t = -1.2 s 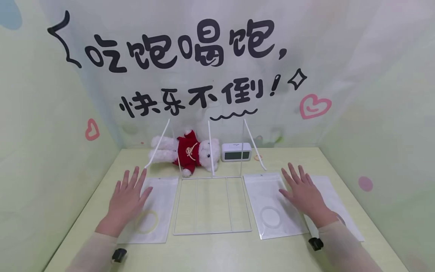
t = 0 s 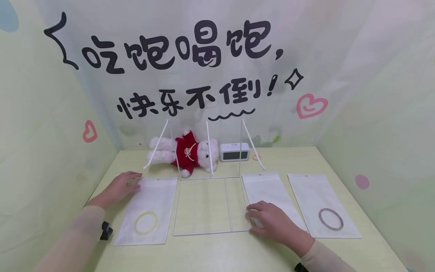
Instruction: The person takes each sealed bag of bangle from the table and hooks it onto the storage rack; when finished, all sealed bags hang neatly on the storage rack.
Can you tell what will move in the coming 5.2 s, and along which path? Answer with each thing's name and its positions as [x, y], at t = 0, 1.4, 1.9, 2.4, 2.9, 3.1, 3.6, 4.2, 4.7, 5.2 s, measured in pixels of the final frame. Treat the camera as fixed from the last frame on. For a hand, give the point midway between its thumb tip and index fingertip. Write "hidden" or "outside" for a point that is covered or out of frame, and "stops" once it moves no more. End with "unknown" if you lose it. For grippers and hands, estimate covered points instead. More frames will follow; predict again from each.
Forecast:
sealed bag with yellow bangle: [146, 210] [147, 210] [148, 210] [147, 209] [149, 206] [151, 206] [153, 202] [149, 198] [147, 194] [146, 190]
left hand: [141, 182] [138, 180] [131, 182] [124, 182] [125, 176] [124, 175] [120, 175] [111, 170] [107, 166] [110, 162]

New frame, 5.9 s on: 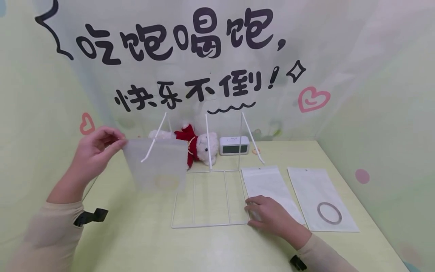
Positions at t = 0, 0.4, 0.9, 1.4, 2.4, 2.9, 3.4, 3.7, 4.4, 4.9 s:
sealed bag with yellow bangle: [157, 165] [161, 156] [163, 153] stops
left hand: [123, 141] [129, 135] [129, 132] [121, 141] [166, 204] [173, 215] [174, 218] stops
right hand: [249, 218] [249, 218] [249, 218] [249, 218] [250, 217] [250, 217] [251, 214] [260, 196] [275, 173] [277, 171]

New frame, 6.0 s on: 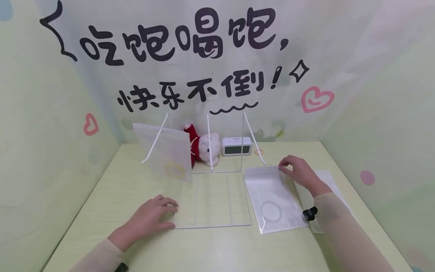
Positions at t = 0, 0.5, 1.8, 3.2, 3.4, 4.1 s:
sealed bag with pale green bangle: [273, 199] [271, 198] [271, 198] [235, 193] [232, 190] [230, 176]
right hand: [281, 169] [282, 170] [281, 173] [248, 167] [243, 163] [237, 150]

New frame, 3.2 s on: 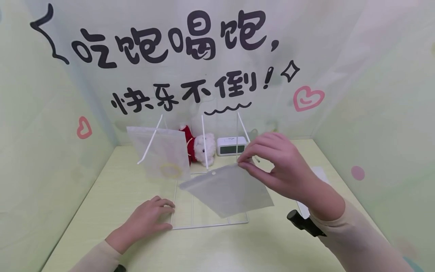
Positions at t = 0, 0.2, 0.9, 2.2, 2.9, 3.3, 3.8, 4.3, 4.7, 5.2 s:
sealed bag with pale green bangle: [229, 190] [227, 187] [223, 175] [207, 162] stops
sealed bag with brown bangle: [315, 185] [315, 185] [315, 185] [315, 185] [315, 185] [315, 185] [315, 185] [315, 185] [315, 185] [318, 195]
right hand: [242, 165] [237, 161] [231, 149] [237, 131] [276, 150] [293, 157] [307, 164] [316, 168] stops

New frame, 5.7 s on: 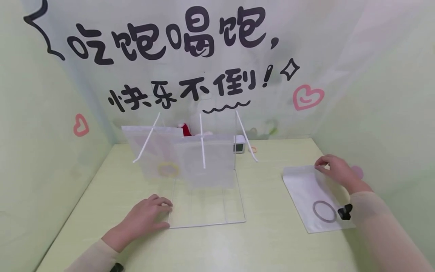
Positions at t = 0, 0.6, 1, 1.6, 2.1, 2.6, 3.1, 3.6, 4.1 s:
sealed bag with brown bangle: [315, 198] [310, 196] hidden [301, 187] [285, 190] [274, 183] [268, 186] [265, 182] [264, 174]
right hand: [318, 168] [318, 167] [317, 166] [310, 164] [301, 167] [290, 167] [286, 164] [284, 158] [277, 149]

